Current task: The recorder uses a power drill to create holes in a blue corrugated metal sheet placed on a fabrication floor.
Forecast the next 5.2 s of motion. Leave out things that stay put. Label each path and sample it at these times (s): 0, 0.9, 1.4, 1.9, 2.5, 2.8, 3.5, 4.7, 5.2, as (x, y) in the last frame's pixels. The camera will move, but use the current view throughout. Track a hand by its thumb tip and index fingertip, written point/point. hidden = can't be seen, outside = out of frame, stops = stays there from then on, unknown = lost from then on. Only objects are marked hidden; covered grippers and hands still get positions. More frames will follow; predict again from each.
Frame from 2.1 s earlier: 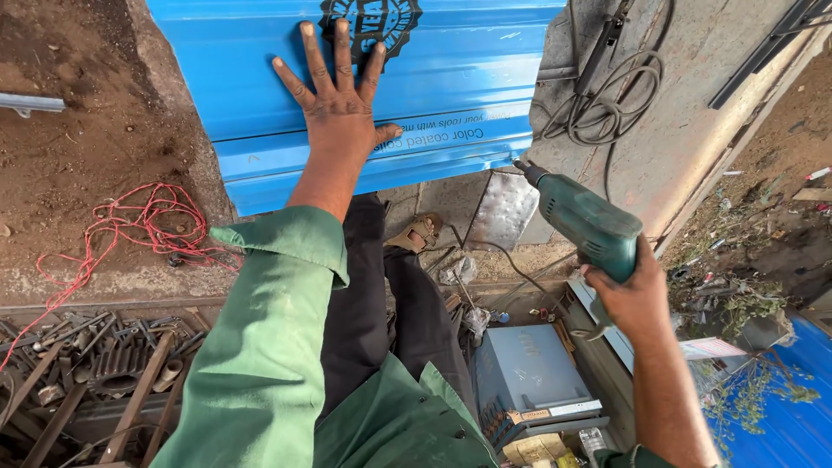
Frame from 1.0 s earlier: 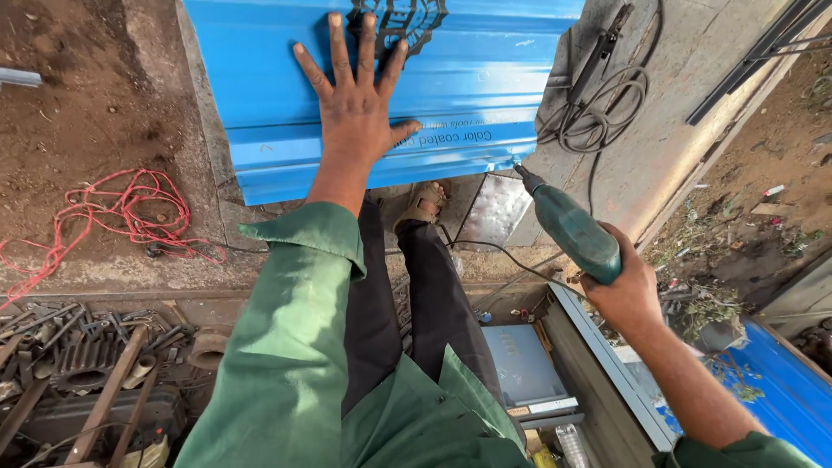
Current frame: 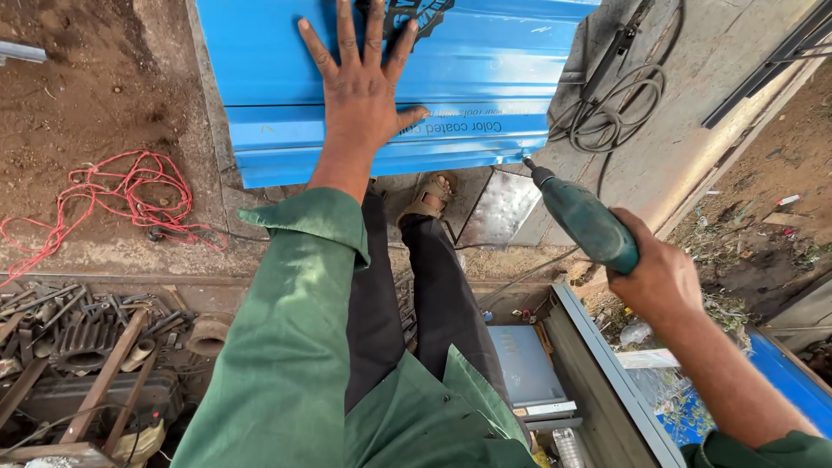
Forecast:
green power drill: (586, 221) (591, 220) (582, 223) (605, 223) (610, 240) (586, 239) (590, 232) (591, 224) (594, 219)
left hand: (427, 104)/(413, 24) (425, 107)/(412, 25) (423, 104)/(410, 29) (424, 109)/(410, 30) (446, 157)/(435, 98) (446, 156)/(434, 98) (447, 156)/(433, 99) (639, 271)/(639, 218) (642, 261)/(634, 212)
right hand: (613, 268)/(616, 207) (618, 269)/(624, 216) (613, 276)/(612, 209) (606, 272)/(635, 252) (603, 287)/(634, 260) (595, 285)/(622, 240) (620, 276)/(621, 222) (656, 251)/(655, 237) (669, 239)/(671, 227)

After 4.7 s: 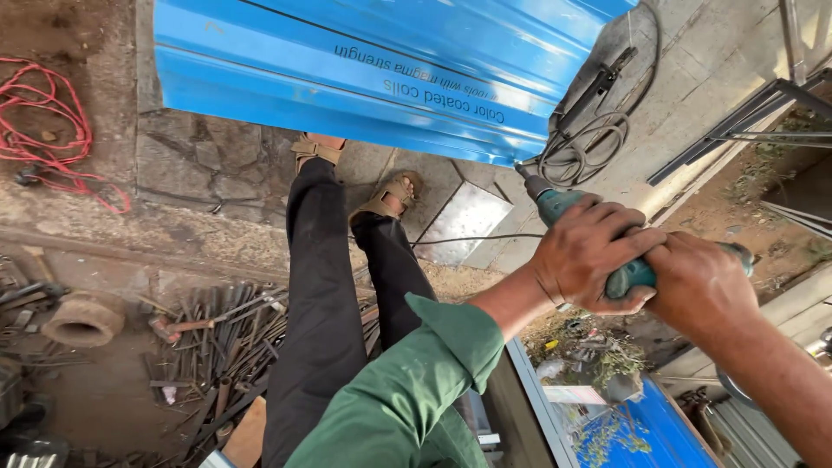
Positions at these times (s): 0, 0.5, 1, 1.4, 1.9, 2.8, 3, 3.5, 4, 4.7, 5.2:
green power drill: (591, 234) (595, 229) (598, 231) (596, 230) (603, 221) (601, 213) (610, 206) (575, 241) (573, 224) (568, 226) (573, 219)
left hand: (651, 292)/(663, 229) (658, 280)/(659, 222) (661, 288)/(670, 226) (659, 281)/(663, 223) (664, 271)/(659, 211) (665, 263)/(657, 200) (679, 266)/(687, 197) (640, 307)/(620, 271) (647, 294)/(635, 251) (638, 293)/(622, 263) (647, 285)/(632, 254)
right hand: (651, 277)/(655, 260) (666, 266)/(671, 252) (662, 263)/(666, 249) (665, 255)/(668, 248) (674, 252)/(681, 241) (667, 258)/(668, 226) (668, 263)/(682, 236) (577, 306)/(593, 283) (566, 291)/(586, 264) (569, 306)/(585, 276) (578, 295)/(600, 265)

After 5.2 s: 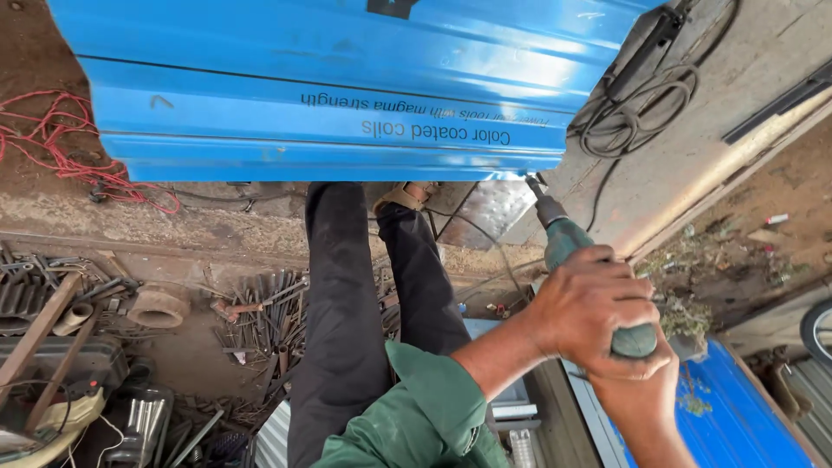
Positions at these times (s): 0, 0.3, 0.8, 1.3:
left hand: (655, 363)/(642, 321) (660, 361)/(645, 322) (661, 354)/(649, 315) (659, 337)/(647, 295)
right hand: (587, 342)/(614, 309) (591, 342)/(615, 307) (595, 336)/(620, 300) (596, 325)/(620, 285)

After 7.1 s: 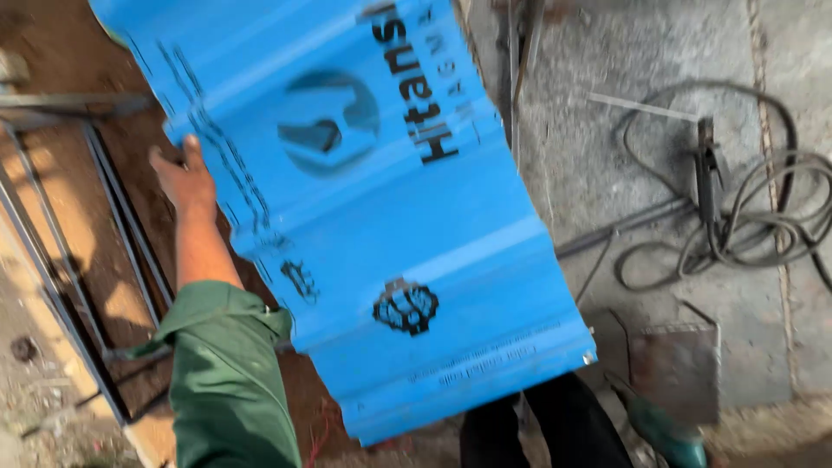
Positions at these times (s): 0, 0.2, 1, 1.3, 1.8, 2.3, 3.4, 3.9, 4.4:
green power drill: (663, 432) (668, 443) outside outside outside outside outside (503, 464) (424, 439)
blue corrugated metal sheet: (370, 182) (375, 223) (402, 323) (427, 353) (424, 342) (364, 361) stops
left hand: (194, 139)/(158, 147) (257, 223)/(212, 216) (411, 433)/(394, 415) (408, 438)/(396, 416) (416, 439)/(399, 413) (398, 415)/(378, 390) outside outside outside
right hand: (674, 465)/(697, 443) outside/(701, 466) outside outside outside outside outside unknown

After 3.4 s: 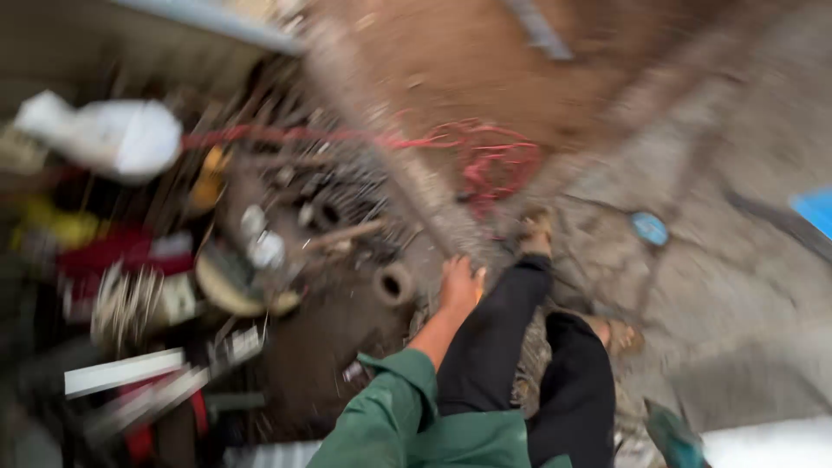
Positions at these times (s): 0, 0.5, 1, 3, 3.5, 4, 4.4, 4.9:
green power drill: (673, 436) (668, 355) (662, 267) (603, 292) (702, 340) outside outside outside
small metal screw: hidden hidden hidden hidden hidden (806, 317) outside outside
left hand: (484, 273)/(471, 258) (280, 264)/(273, 265) (270, 255)/(268, 259) unknown

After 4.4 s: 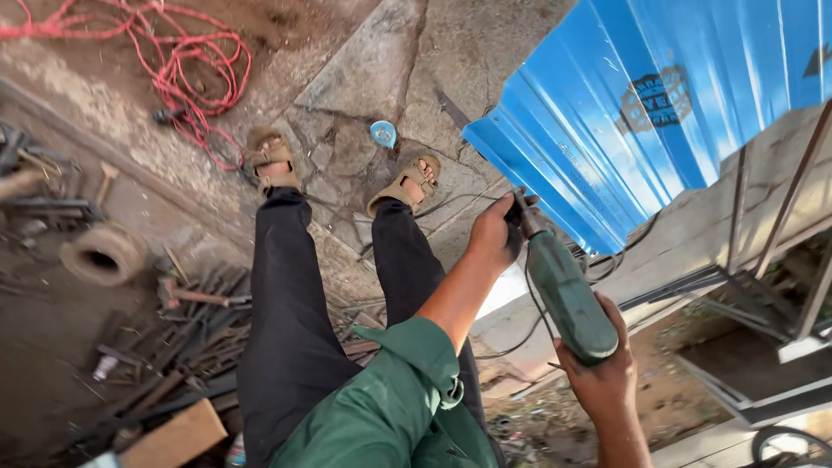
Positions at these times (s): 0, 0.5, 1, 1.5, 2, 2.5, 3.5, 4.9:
green power drill: (567, 292) (587, 264) (600, 254) (587, 248) (600, 245) (595, 247) (594, 241) (592, 238)
small metal screw: (519, 194) (523, 180) (507, 175) (501, 179) stops
left hand: (505, 193)/(522, 193) (512, 184)/(521, 182) (503, 184)/(504, 174) (557, 198)/(563, 219) (596, 196)/(582, 215) (591, 201)/(585, 210) (588, 199)/(587, 209) (582, 197)/(582, 206)
right hand: (557, 344)/(599, 298) (579, 317)/(610, 262) (597, 307)/(626, 246) (596, 302)/(612, 235) (604, 295)/(619, 230) (612, 303)/(614, 229) (618, 299)/(609, 222) (620, 294)/(606, 214)

